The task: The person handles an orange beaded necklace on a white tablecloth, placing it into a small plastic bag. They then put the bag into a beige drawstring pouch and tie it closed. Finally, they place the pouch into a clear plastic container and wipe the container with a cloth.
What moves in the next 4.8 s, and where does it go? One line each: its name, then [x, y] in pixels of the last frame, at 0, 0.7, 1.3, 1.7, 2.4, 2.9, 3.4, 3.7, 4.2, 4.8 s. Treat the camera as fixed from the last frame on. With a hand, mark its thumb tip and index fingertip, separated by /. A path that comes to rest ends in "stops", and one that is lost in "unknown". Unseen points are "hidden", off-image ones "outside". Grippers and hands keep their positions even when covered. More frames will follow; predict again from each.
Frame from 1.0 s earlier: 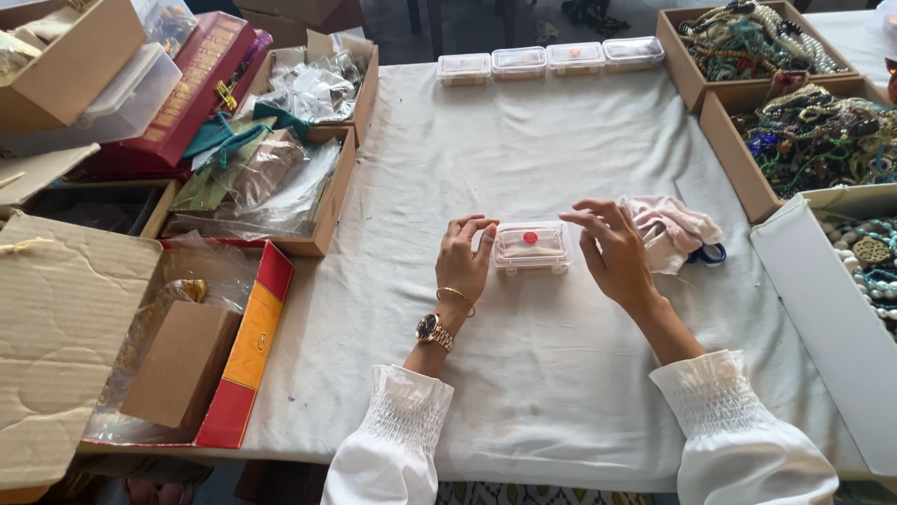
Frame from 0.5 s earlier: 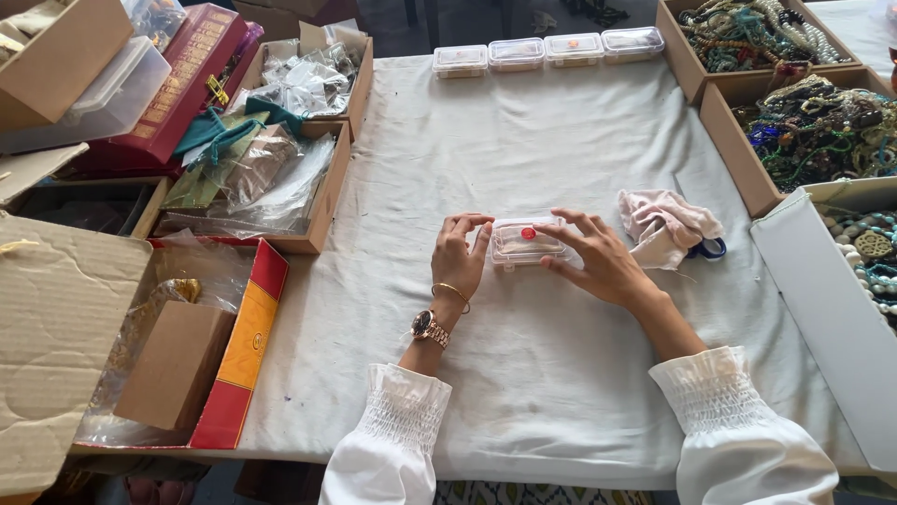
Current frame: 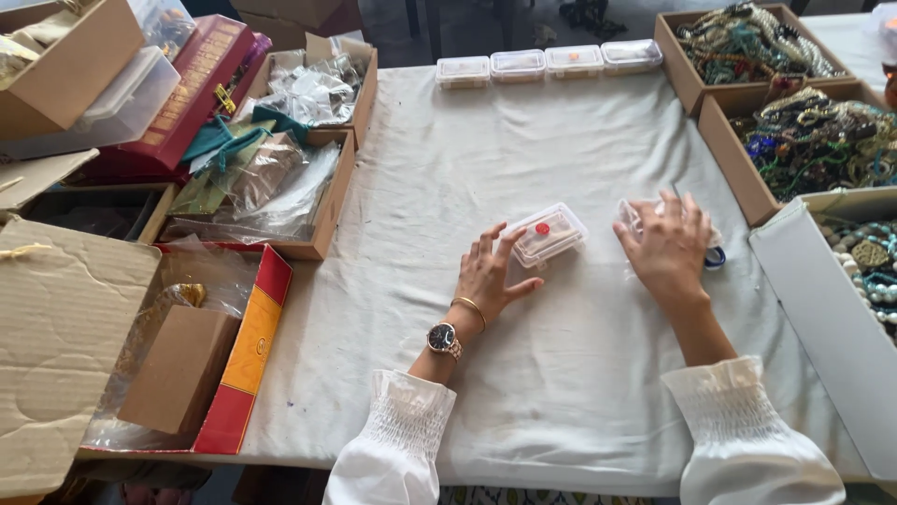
pale pink cloth: [667, 229] [533, 246] [560, 223] [557, 224] [530, 252] [524, 251] [526, 252] [553, 227] [562, 222] [528, 249]
left hand: [541, 285]/[521, 227] [533, 279]/[499, 228] [535, 279]/[497, 227] [532, 280]/[497, 227] [531, 279]/[496, 226] [530, 280]/[497, 226] [531, 282]/[500, 229] [534, 280]/[500, 228] [536, 284]/[499, 221] [537, 281]/[498, 215]
right hand: [616, 227]/[629, 201] [551, 259]/[535, 238] [571, 251]/[555, 226] [569, 247]/[548, 227] [550, 263]/[529, 245] [549, 264]/[531, 249] [549, 265]/[530, 251] [570, 245]/[554, 231] [584, 235]/[569, 221] [540, 264]/[522, 246]

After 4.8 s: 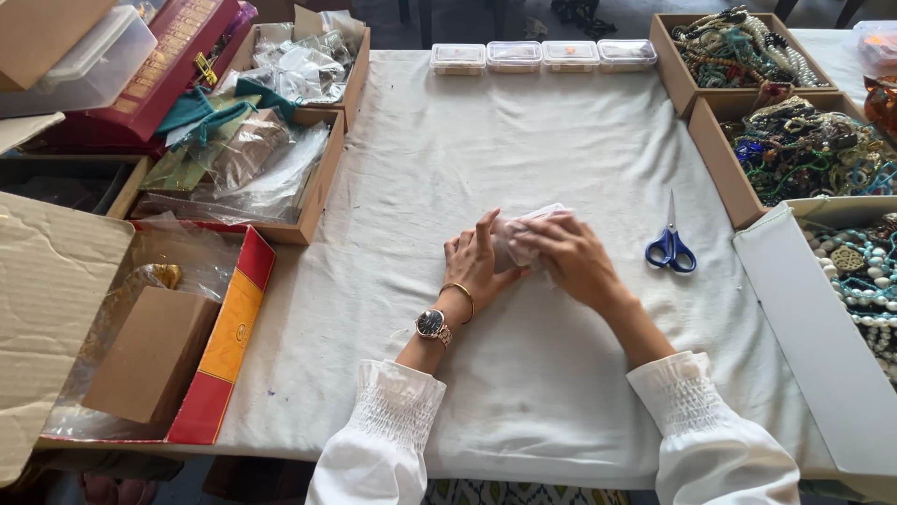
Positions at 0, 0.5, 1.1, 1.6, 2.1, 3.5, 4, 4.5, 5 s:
clear plastic container with red sticker: [537, 233] [541, 234] [538, 235] [537, 239] [536, 238] [544, 236] [546, 236] [541, 238] [499, 217]
pale pink cloth: [524, 243] [515, 254] [538, 243] [554, 220] [546, 214] [515, 254] [515, 257] [529, 246] [561, 216]
left hand: [529, 276]/[493, 208] [522, 275]/[492, 210] [528, 275]/[498, 226] [531, 277]/[495, 223] [532, 273]/[495, 218] [529, 275]/[507, 226] [522, 273]/[508, 224] [529, 279]/[505, 228] [467, 244]/[466, 208]
right hand: [533, 259]/[516, 240] [527, 267]/[503, 250] [541, 258]/[533, 239] [564, 241]/[557, 229] [566, 236]/[548, 217] [528, 266]/[518, 253] [525, 271]/[515, 260] [542, 253]/[543, 245] [576, 231]/[569, 223]

